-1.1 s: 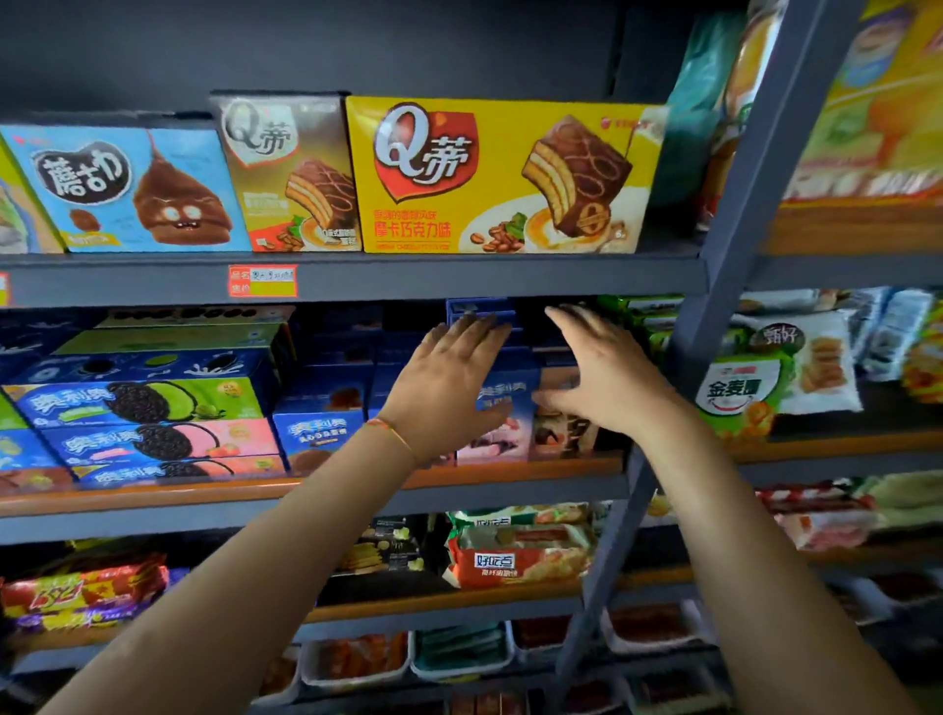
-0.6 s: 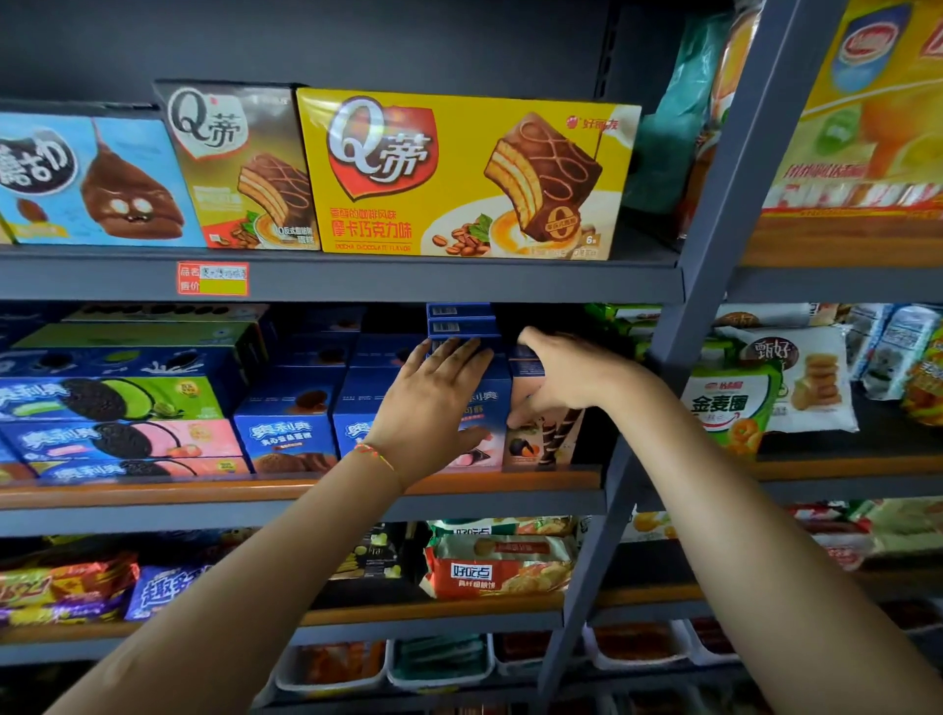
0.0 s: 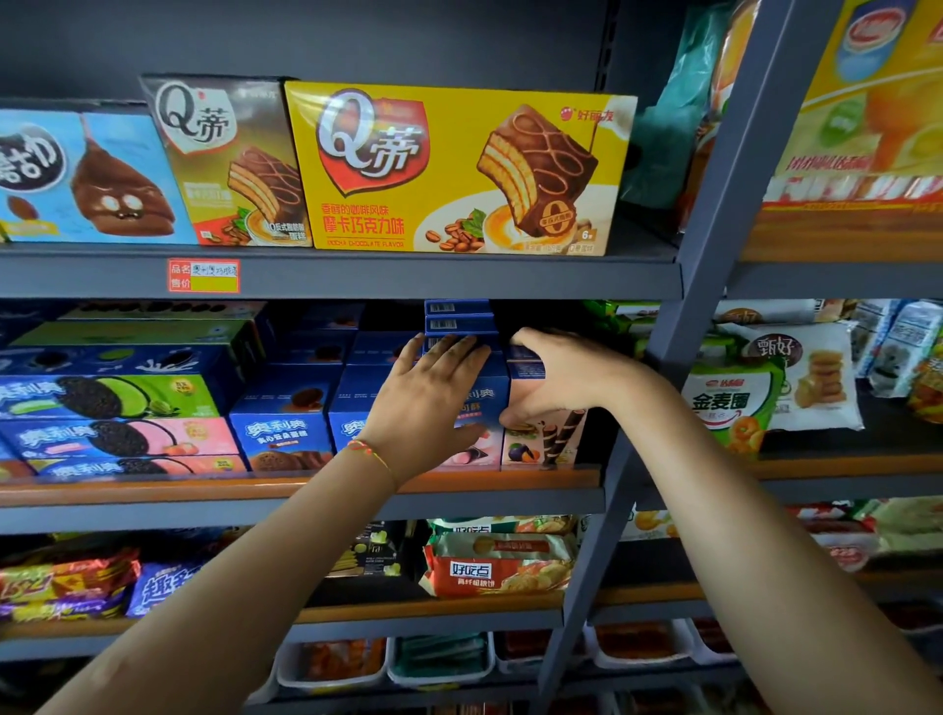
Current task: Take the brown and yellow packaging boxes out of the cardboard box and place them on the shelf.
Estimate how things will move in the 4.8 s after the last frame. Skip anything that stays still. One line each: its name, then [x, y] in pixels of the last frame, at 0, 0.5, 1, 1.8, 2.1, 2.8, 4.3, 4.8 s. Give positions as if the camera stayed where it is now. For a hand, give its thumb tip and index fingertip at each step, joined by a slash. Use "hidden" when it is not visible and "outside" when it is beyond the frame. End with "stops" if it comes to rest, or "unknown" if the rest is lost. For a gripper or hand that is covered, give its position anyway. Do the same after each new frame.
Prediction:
left hand: [490, 415]/[483, 335] [478, 418]/[471, 340] [243, 439]/[261, 448] outside outside outside unknown
right hand: [496, 424]/[504, 355] [489, 406]/[502, 315] [283, 457]/[296, 478] outside outside outside unknown

